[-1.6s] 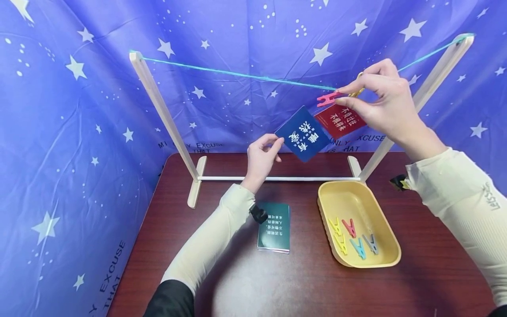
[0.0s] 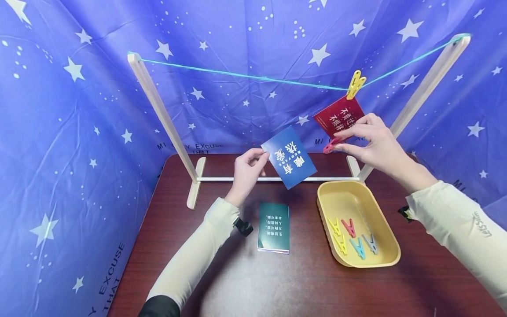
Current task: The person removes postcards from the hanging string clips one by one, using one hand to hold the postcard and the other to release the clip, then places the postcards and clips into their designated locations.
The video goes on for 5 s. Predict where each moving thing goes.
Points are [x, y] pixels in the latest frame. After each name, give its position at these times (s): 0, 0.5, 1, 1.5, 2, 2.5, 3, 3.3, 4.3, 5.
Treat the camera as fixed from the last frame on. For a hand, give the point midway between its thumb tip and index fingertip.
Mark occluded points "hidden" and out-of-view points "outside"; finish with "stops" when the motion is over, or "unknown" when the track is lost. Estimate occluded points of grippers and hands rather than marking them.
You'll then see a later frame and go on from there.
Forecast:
blue postcard: [289, 158] [287, 164] [283, 170] [279, 182] [276, 192] [275, 203] [273, 210] [273, 214] [274, 224] [274, 225]
red clothespin: [331, 146] [332, 151] [333, 162] [335, 171] [336, 181] [336, 188] [332, 197] [333, 200] [331, 207] [329, 209]
left hand: [275, 154] [273, 158] [270, 162] [267, 168] [267, 177] [267, 187] [265, 194] [266, 198] [268, 209] [268, 211]
right hand: [346, 145] [344, 149] [344, 159] [344, 168] [343, 176] [342, 183] [338, 192] [337, 195] [334, 201] [333, 203]

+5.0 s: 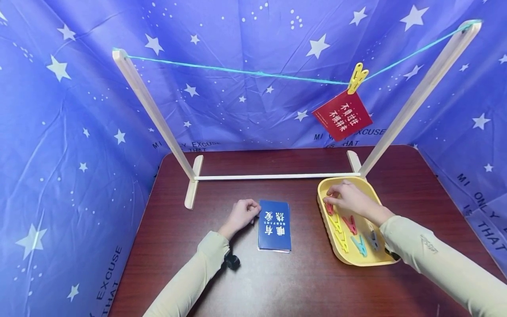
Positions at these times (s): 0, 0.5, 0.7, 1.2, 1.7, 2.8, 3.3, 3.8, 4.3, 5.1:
left hand: [267, 210] [267, 210] [267, 210] [266, 210] [266, 210] [265, 211] [263, 205] [272, 194] [282, 181] [300, 148]
right hand: [333, 201] [335, 200] [336, 201] [336, 201] [335, 201] [340, 199] [343, 198] [339, 191] [339, 178] [347, 146]

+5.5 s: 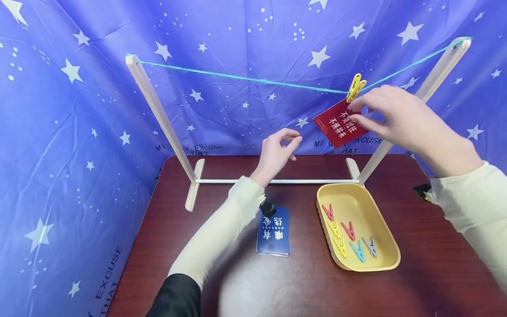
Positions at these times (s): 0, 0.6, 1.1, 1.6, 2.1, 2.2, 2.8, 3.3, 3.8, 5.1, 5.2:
red postcard: [341, 123] [341, 123] [342, 123] [343, 124] [342, 127] [341, 128] [340, 129] [338, 129] [334, 130] [318, 136] [318, 136]
yellow clothespin: [356, 87] [356, 87] [354, 88] [355, 89] [355, 95] [354, 95] [354, 96] [356, 90] [357, 82] [349, 96] [350, 98]
left hand: [309, 136] [319, 123] [325, 120] [326, 122] [324, 124] [324, 125] [324, 127] [322, 128] [318, 129] [303, 135] [302, 135]
right hand: [357, 116] [372, 74] [372, 77] [371, 80] [371, 86] [371, 88] [373, 88] [377, 82] [377, 75] [373, 91] [373, 94]

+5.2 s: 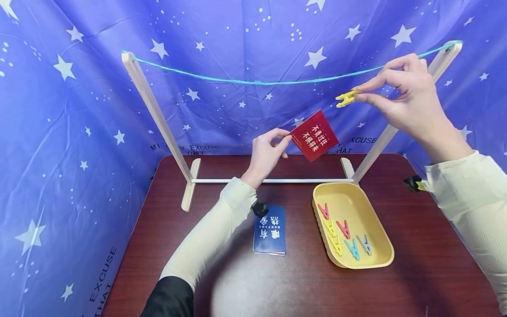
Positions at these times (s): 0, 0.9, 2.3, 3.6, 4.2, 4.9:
red postcard: [314, 136] [313, 148] [308, 169] [292, 191] [287, 200] [278, 209]
yellow clothespin: [346, 99] [345, 125] [349, 146] [344, 172] [344, 183] [343, 197]
left hand: [299, 135] [296, 144] [293, 158] [279, 169] [275, 178] [268, 188]
right hand: [369, 94] [360, 122] [362, 145] [350, 168] [349, 180] [348, 191]

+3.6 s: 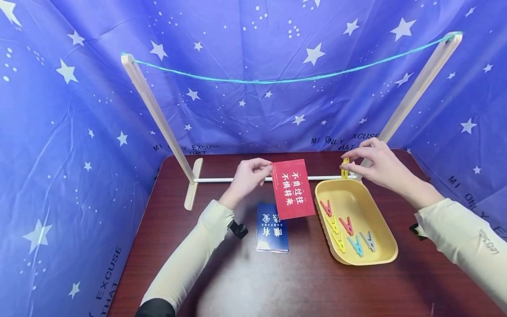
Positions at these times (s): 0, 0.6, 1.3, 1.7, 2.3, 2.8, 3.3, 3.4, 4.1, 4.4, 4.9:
red postcard: [293, 188] [288, 198] [279, 207] [276, 211] [274, 220] [274, 223] stops
yellow clothespin: [345, 168] [346, 180] [345, 193] [344, 197] [342, 203] [342, 206] stops
left hand: [279, 167] [276, 176] [269, 186] [268, 191] [266, 199] [266, 204] stops
right hand: [351, 165] [350, 176] [350, 187] [348, 191] [346, 196] [346, 200] stops

